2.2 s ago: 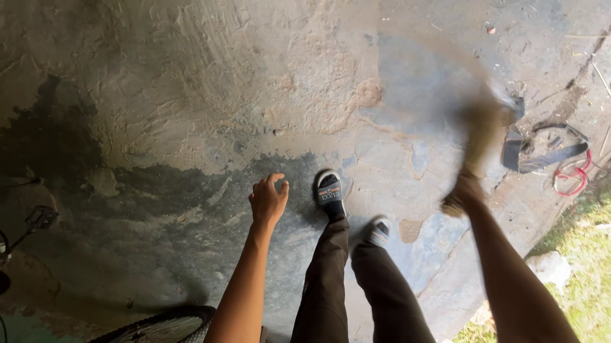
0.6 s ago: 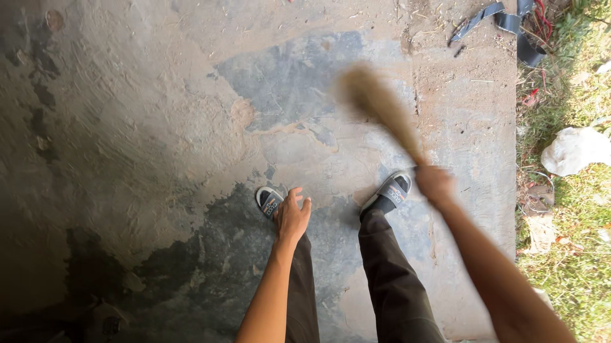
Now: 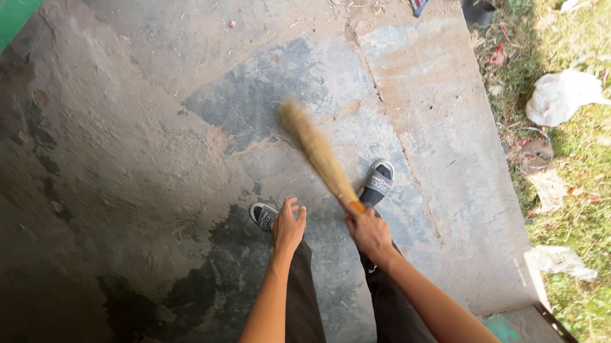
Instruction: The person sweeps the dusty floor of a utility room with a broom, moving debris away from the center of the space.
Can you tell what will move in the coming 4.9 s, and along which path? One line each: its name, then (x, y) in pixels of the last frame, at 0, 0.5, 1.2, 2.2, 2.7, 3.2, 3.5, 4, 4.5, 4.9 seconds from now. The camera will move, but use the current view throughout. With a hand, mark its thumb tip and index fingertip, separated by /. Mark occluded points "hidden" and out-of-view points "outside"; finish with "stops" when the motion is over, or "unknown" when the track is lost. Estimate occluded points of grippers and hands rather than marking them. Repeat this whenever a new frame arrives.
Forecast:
straw hand broom with orange band: (327, 167) (538, 111) (583, 145) (69, 333) outside outside outside (87, 150) (70, 108) (177, 27)
left hand: (303, 208)/(294, 199) (327, 211)/(317, 200) (309, 227)/(301, 216) outside/(157, 301) outside/(56, 273) outside outside/(39, 216) (83, 235)/(95, 236) (78, 182)/(87, 183) (115, 170)/(123, 171)
right hand: (354, 215)/(353, 196) (494, 159)/(500, 166) (525, 180)/(564, 172) outside outside outside (27, 242)/(50, 213) (107, 186)/(129, 175) (92, 132)/(99, 118) (170, 90)/(184, 85)

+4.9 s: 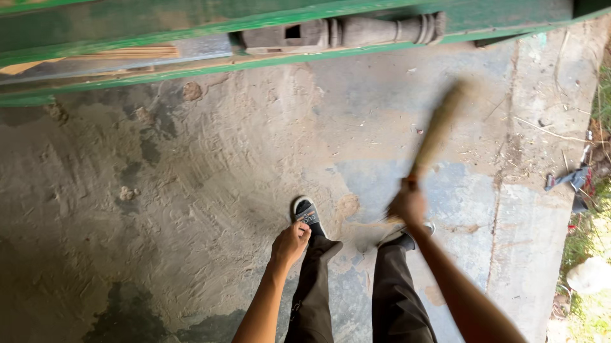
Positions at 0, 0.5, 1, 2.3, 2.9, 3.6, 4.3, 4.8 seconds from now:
straw hand broom with orange band: (430, 143) (362, 97) (464, 132) (440, 172) (494, 204) (537, 229) (514, 171) (482, 161)
left hand: (308, 229)/(305, 228) (311, 225)/(308, 226) (324, 223)/(319, 223) (326, 245)/(322, 245) (327, 233)/(320, 229) (394, 230)/(385, 225) (449, 219)/(438, 208) (482, 177)/(470, 160)
right hand: (387, 180)/(392, 177) (382, 132)/(386, 129) (475, 173)/(483, 166) (411, 237)/(418, 234) (475, 241)/(483, 245) (525, 265)/(531, 266) (502, 216)/(504, 211) (486, 201)/(488, 179)

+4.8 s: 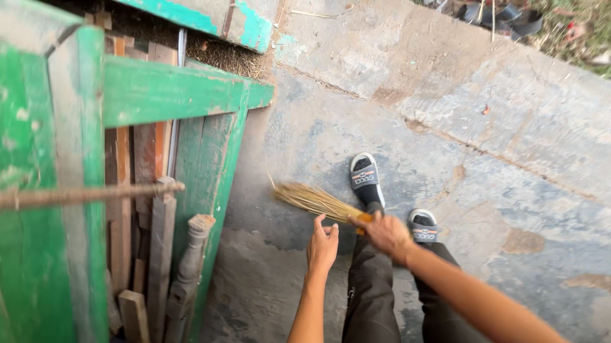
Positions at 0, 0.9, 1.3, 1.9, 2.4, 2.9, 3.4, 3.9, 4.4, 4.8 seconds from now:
straw hand broom with orange band: (329, 207) (335, 109) (260, 57) (334, 29) (363, 50) (390, 136) (410, 145) (444, 147) (465, 186) outside
left hand: (336, 226)/(322, 216) (318, 184)/(313, 179) (324, 188)/(319, 185) (333, 188)/(329, 185) (340, 178)/(335, 175) (350, 186)/(345, 184) (358, 184)/(352, 180) (361, 184)/(355, 178) (359, 187)/(354, 179) (380, 197)/(374, 187)
right hand: (370, 223)/(354, 204) (377, 167)/(366, 133) (292, 79)/(281, 73) (368, 61)/(367, 53) (400, 85)/(396, 73) (434, 163)/(430, 142) (452, 188)/(446, 160) (492, 185)/(494, 159) (509, 243)/(506, 214) (605, 212)/outside

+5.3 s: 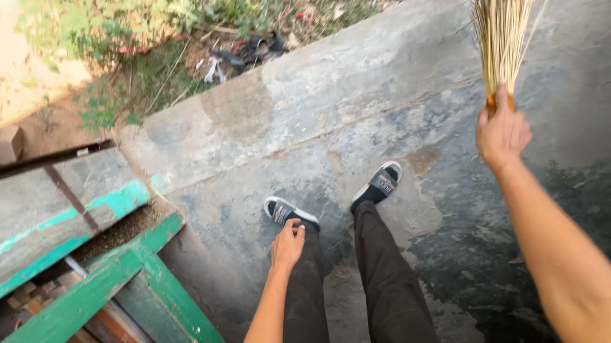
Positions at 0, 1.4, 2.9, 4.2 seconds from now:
straw hand broom with orange band: (500, 52) (584, 143) (533, 283) outside
left hand: (301, 226)/(297, 219) (437, 81)/(428, 69) (579, 169)/(565, 159) outside
right hand: (480, 119)/(496, 93) (540, 144)/(538, 156) (504, 302)/(484, 296) outside

